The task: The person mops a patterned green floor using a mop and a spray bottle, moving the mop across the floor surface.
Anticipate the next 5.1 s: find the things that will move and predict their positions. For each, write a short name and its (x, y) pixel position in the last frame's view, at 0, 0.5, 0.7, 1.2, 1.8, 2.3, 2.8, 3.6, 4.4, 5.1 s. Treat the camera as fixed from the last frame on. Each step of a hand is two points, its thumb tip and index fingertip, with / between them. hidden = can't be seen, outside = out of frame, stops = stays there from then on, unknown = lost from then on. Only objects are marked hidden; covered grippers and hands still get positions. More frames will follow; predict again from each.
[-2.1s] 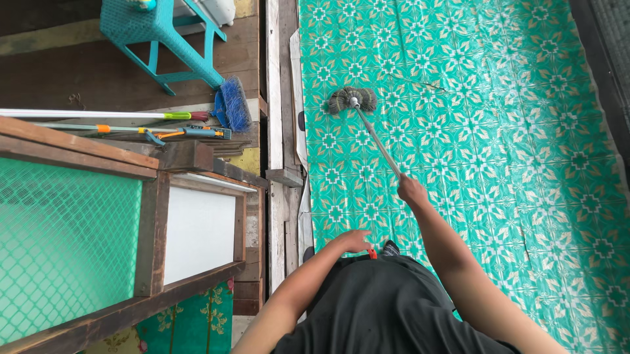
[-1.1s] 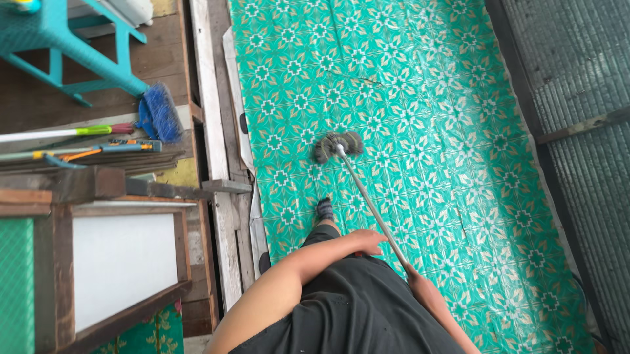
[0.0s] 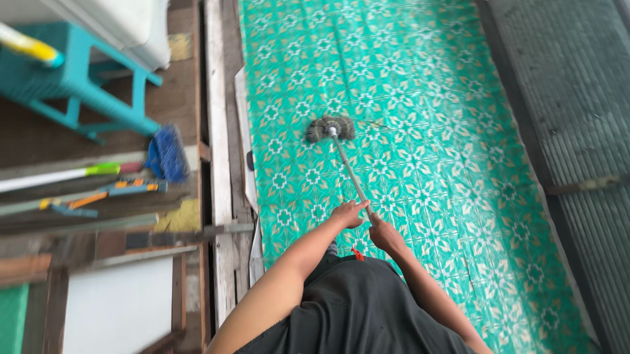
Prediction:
grey string mop with metal handle: (349, 169) (374, 223) (383, 241) (396, 294) (392, 300) (387, 219) (387, 169) (436, 269) (423, 160) (446, 173)
left hand: (361, 222)/(368, 201) (400, 274)/(406, 251) (417, 300)/(425, 276) outside/(442, 333) outside/(436, 348) (408, 295)/(408, 262) (409, 245)/(402, 217) (434, 300)/(435, 280) (434, 242)/(431, 228) (450, 241)/(448, 228)
right hand: (370, 227)/(371, 214) (421, 290)/(412, 272) (440, 320)/(433, 298) outside outside (429, 281)/(422, 265) (424, 204)/(421, 203) outside/(496, 346) (452, 213)/(448, 201) (490, 236)/(482, 222)

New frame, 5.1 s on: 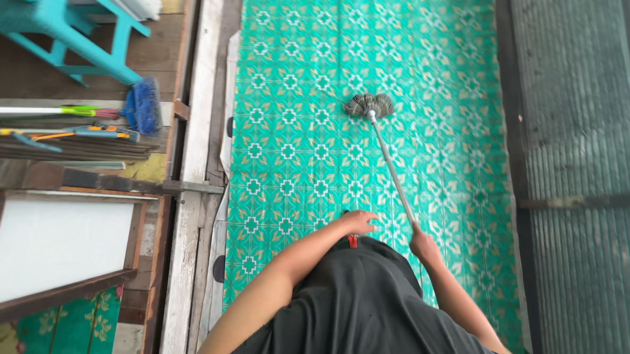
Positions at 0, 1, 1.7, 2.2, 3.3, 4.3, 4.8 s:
grey string mop with metal handle: (389, 163) (422, 117) (453, 189) (467, 209) (490, 181) (498, 102) (523, 135)
left hand: (376, 229)/(380, 217) (407, 202)/(411, 191) (431, 226)/(431, 216) (433, 232)/(433, 222) (469, 217)/(466, 206) (501, 182)/(496, 171) (500, 201)/(496, 190)
right hand: (414, 231)/(413, 217) (440, 172)/(438, 155) (487, 276)/(484, 257) (499, 293)/(494, 278) (526, 267)/(516, 254) (520, 152)/(519, 150) (558, 202)/(551, 187)

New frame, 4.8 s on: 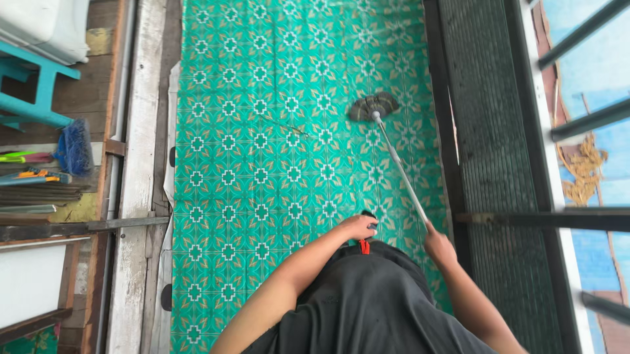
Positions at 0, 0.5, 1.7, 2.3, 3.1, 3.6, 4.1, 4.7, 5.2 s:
grey string mop with metal handle: (399, 165) (418, 232) (446, 161) (461, 185) (455, 68) (448, 144) (459, 197) (487, 297) (465, 224)
left hand: (376, 233)/(378, 221) (378, 244)/(379, 232) (409, 225)/(407, 213) (420, 213)/(417, 203) (426, 186)/(419, 179) (427, 215)/(425, 204) (467, 269)/(478, 251) outside (478, 292)/(483, 276)
right hand: (428, 233)/(426, 217) (447, 336)/(451, 314) (473, 235)/(473, 219) (493, 271)/(494, 255) (476, 109)/(472, 104) (472, 208)/(471, 196) (485, 270)/(487, 256) outside (487, 306)/(491, 289)

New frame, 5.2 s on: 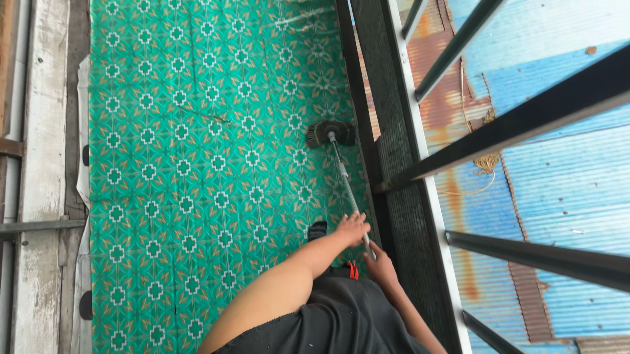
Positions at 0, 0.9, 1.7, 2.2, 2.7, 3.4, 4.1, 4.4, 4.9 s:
grey string mop with metal handle: (346, 182) (375, 266) (375, 247) (363, 224) (338, 147) (353, 270) (344, 269) (318, 234) (284, 166)
left hand: (362, 243)/(367, 229) (402, 348)/(415, 328) (385, 297)/(408, 283) (367, 282)/(382, 266) (349, 256)/(354, 238) (370, 323)/(374, 304) (337, 303)/(341, 284) (327, 282)/(331, 266) (297, 267)/(301, 249)
right hand: (364, 253)/(370, 238) outside/(421, 339) (425, 320)/(432, 305) (395, 305)/(400, 290) (361, 196)/(362, 187) outside/(399, 343) outside/(396, 344) (360, 317)/(361, 298) (312, 205)/(314, 199)

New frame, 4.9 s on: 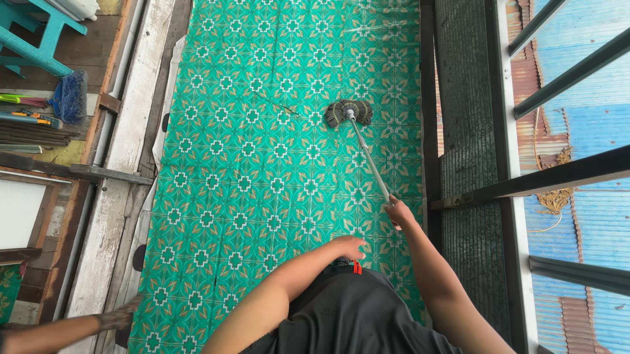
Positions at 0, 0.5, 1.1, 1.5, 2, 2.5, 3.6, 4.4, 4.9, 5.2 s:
grey string mop with metal handle: (368, 157) (370, 213) (365, 275) (347, 215) (333, 151) (329, 218) (306, 178) (298, 193) (288, 276) (279, 250)
left hand: (366, 258)/(368, 243) (387, 288)/(396, 273) outside/(393, 346) (367, 281)/(372, 266) (340, 205)/(351, 184) (341, 284)/(361, 263) (317, 254)/(324, 226) (299, 263)/(309, 243) (294, 317)/(312, 304) (286, 309)/(307, 295)
right hand: (390, 200)/(391, 195) (394, 284)/(396, 280) outside (369, 288)/(371, 281) (346, 196)/(347, 189) (348, 292)/(357, 282) (323, 233)/(325, 229) (317, 252)/(323, 241) outside/(316, 353) (292, 334)/(305, 317)

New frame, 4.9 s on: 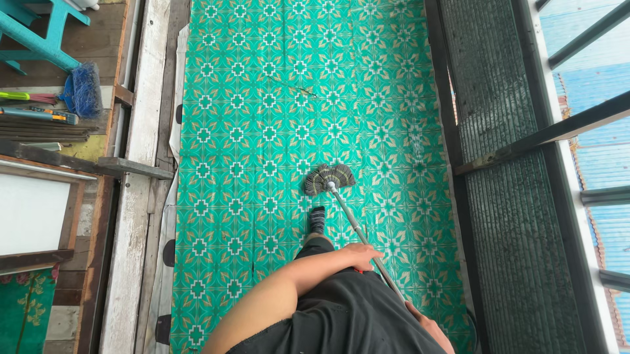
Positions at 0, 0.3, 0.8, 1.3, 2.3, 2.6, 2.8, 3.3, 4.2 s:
grey string mop with metal handle: (358, 231) (348, 207) (330, 183) (304, 109) (310, 222) (310, 222) (300, 191) (273, 111) (277, 215)
left hand: (370, 269)/(383, 256) (363, 262)/(380, 247) (332, 228)/(351, 216) (314, 205)/(326, 190) (322, 282)/(344, 270) (320, 285)/(341, 268) (311, 266)/(331, 250) (276, 210)/(288, 193) (285, 273)/(302, 255)
right hand: (399, 322)/(402, 296) (383, 278)/(388, 264) (363, 252)/(368, 243) (326, 157)/(327, 149) (330, 298)/(337, 278) (336, 306)/(345, 290) (328, 266)/(334, 256) (293, 148)/(295, 146) (304, 289)/(312, 272)

